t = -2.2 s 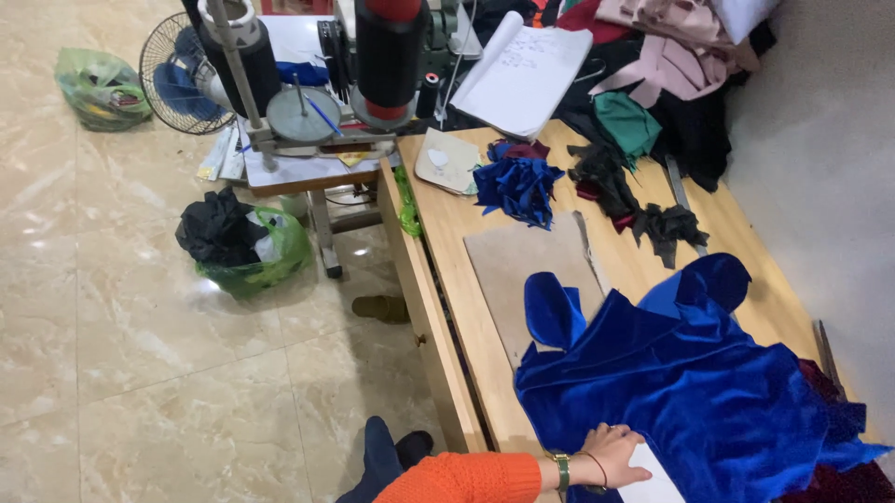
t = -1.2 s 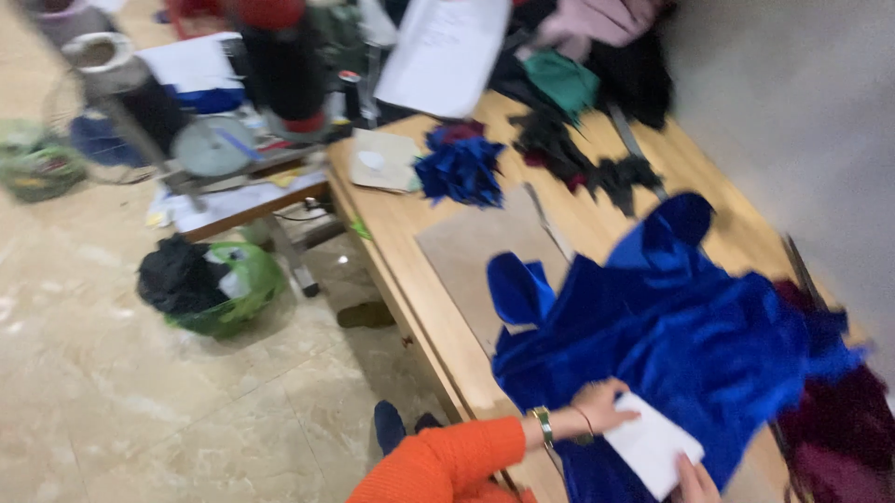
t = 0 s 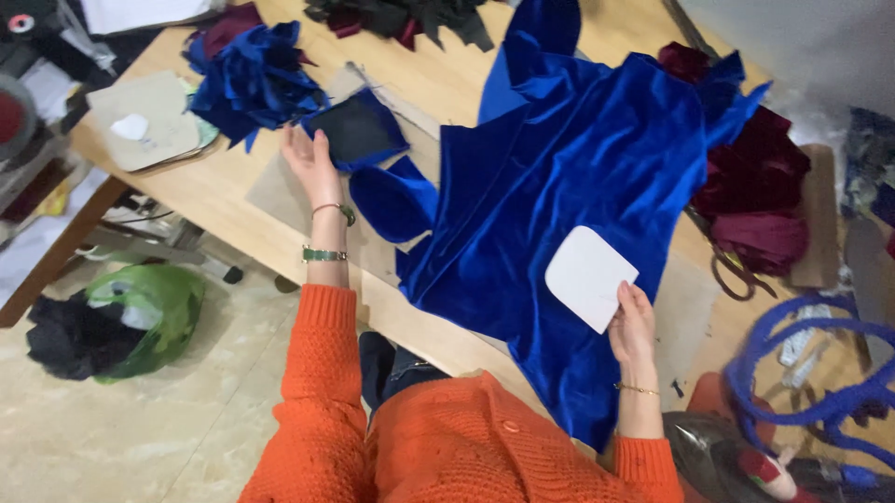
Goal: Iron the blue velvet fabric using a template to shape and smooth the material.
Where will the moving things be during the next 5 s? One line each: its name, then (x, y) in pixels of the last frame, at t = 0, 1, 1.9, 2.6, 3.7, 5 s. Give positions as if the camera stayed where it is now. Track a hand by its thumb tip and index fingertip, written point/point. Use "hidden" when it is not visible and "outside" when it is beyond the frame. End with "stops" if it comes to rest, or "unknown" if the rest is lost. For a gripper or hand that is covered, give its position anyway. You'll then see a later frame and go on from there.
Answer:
white rounded pocket template: (590, 278) (654, 315) (557, 311) (557, 310) (532, 273) (536, 272)
blue velvet pocket piece with dark backing: (393, 201) (583, 238) (550, 271) (535, 266) stops
dark pocket piece with folded blue velvet edges: (358, 130) (325, 107) stops
left hand: (320, 128)/(286, 123) (567, 281)/(594, 259) (512, 304)/(523, 294) (498, 258)/(501, 218) (539, 308)/(547, 276) (538, 301)/(551, 276)
right hand: (623, 283)/(622, 286) (701, 330)/(700, 328) (574, 290)/(579, 290) (599, 295)/(587, 298) (563, 269)/(575, 267) (566, 292)/(580, 269)

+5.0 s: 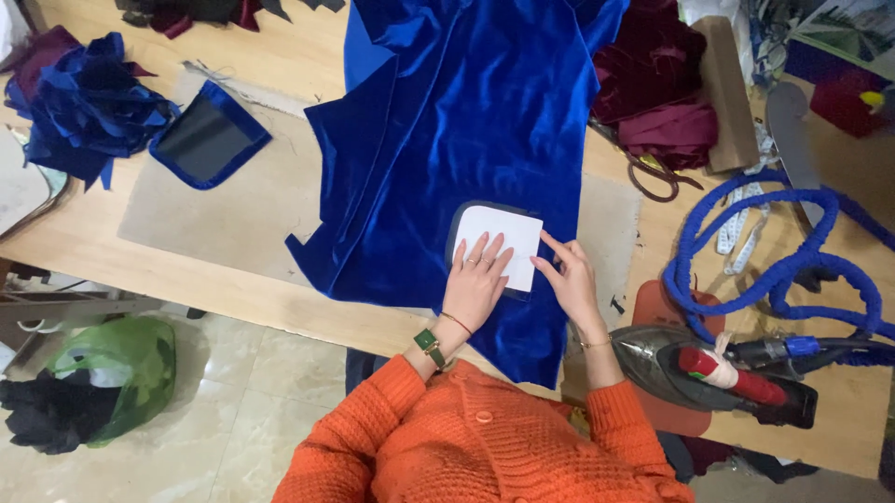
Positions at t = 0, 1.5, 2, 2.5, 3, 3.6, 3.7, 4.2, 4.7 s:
left hand: (507, 277)/(513, 249) (492, 267)/(501, 254) (524, 254)/(532, 238) (526, 242)/(524, 237) (522, 239)/(523, 206) (526, 241)/(523, 221) stops
right hand: (533, 260)/(542, 233) (532, 262)/(541, 234) (538, 256)/(541, 237) (546, 225)/(545, 221) (557, 242)/(557, 239) (594, 254)/(596, 244) (564, 242)/(567, 234) (539, 234)/(549, 227) (543, 230)/(544, 230)

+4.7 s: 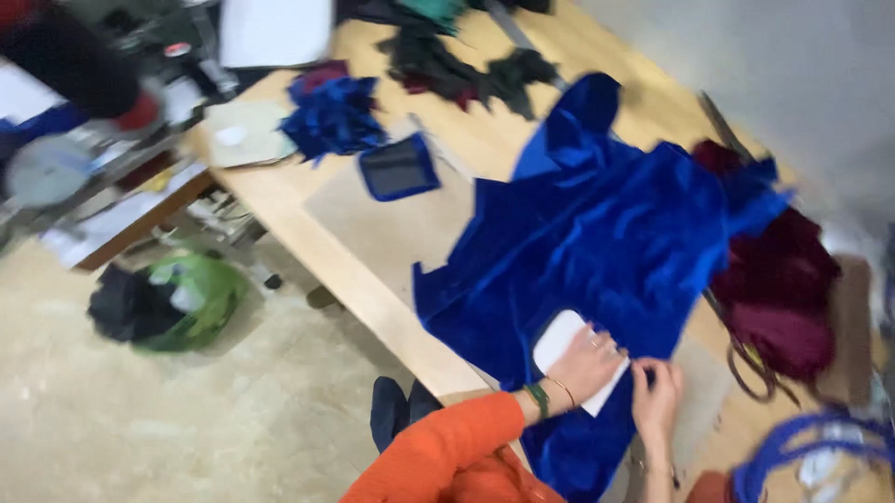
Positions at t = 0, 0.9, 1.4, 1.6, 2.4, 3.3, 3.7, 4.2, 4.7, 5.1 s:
white rounded pocket template: (579, 361) (588, 351) (588, 351) (588, 352) (587, 356) (590, 362) (592, 356) (597, 353) stops
blue velvet pocket piece with dark backing: (576, 359) (589, 346) (589, 347) (588, 348) (585, 354) (588, 359) (592, 353) stops
left hand: (615, 366)/(626, 351) (631, 353)/(636, 346) (630, 358)/(635, 346) (632, 359)/(635, 349) (633, 364)/(637, 356) (631, 366)/(640, 355) (632, 362)/(638, 352) (638, 357)/(642, 347) (635, 355)/(641, 344) (631, 354)/(637, 343)
right hand: (638, 364)/(638, 364) (660, 350)/(661, 353) (670, 347)/(675, 350) (666, 347)/(666, 351) (657, 359)/(657, 361) (692, 377)/(691, 379) (648, 330)/(650, 323) (618, 322)/(645, 304) (621, 327)/(635, 293) (609, 292)/(627, 284)

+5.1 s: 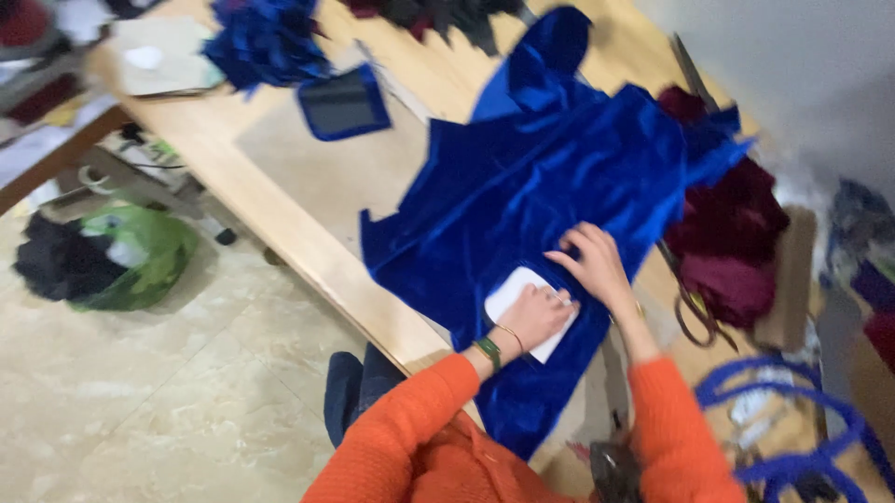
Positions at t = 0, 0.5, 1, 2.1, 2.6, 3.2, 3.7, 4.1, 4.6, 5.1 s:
left hand: (567, 318)/(574, 308) (567, 321)/(581, 305) (561, 326)/(581, 304) (555, 329)/(575, 309) (551, 330)/(575, 307) (541, 353)/(579, 307) (539, 354)/(578, 311) (532, 369)/(581, 311) stops
right hand: (546, 257)/(564, 249) (558, 346)/(575, 334) (526, 356)/(534, 341) (529, 366)/(535, 349) (537, 368)/(535, 349) (540, 376)/(557, 359) (540, 369)/(545, 363) (546, 370)/(553, 373) (585, 416)/(583, 412) (555, 376)/(557, 371)

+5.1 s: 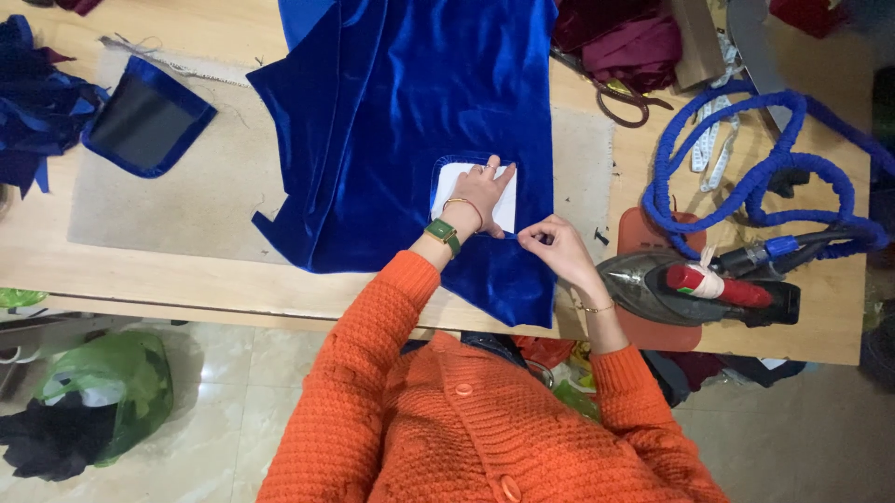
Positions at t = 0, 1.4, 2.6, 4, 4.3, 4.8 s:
white rounded pocket template: (474, 197) (475, 197) (483, 191) (496, 210) (493, 208) (484, 208)
blue velvet pocket piece with dark backing: (473, 197) (472, 199) (482, 192) (497, 210) (493, 208) (483, 208)
left hand: (502, 242)/(513, 165) (497, 241)/(508, 167) (503, 235)/(515, 157) (519, 255)/(532, 181) (517, 253)/(530, 180) (507, 251)/(521, 177)
right hand: (521, 241)/(520, 234) (516, 238)/(515, 235) (517, 229)/(520, 222) (544, 249)/(540, 237) (542, 249)/(544, 245) (531, 239)/(531, 241)

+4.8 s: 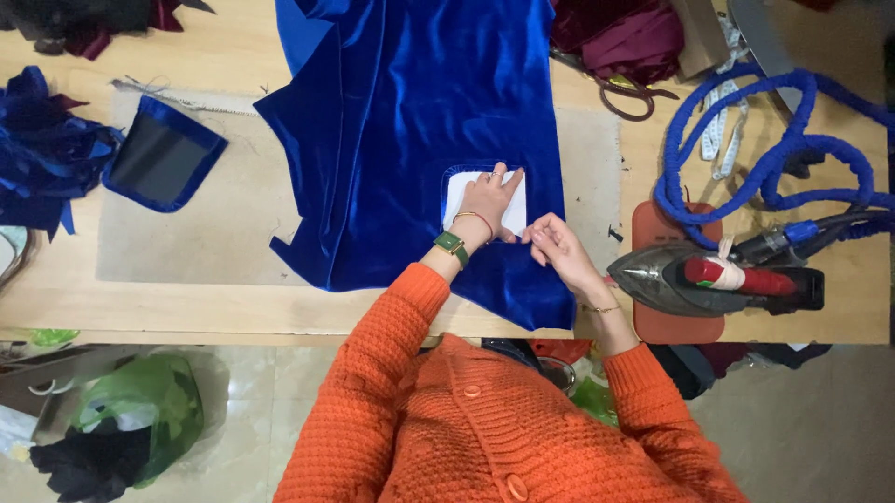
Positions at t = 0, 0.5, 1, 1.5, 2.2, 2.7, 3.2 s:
left hand: (512, 244)/(521, 169) (508, 246)/(516, 169) (505, 245)/(515, 170) (504, 245)/(515, 169) (509, 245)/(508, 178) (431, 234)/(414, 220) (479, 232)/(439, 217)
right hand: (535, 231)/(535, 233) (540, 225)/(541, 228) (528, 228)/(528, 233) (536, 220)/(539, 212) (511, 247)/(505, 173) (507, 233)/(499, 161) (514, 236)/(508, 160)

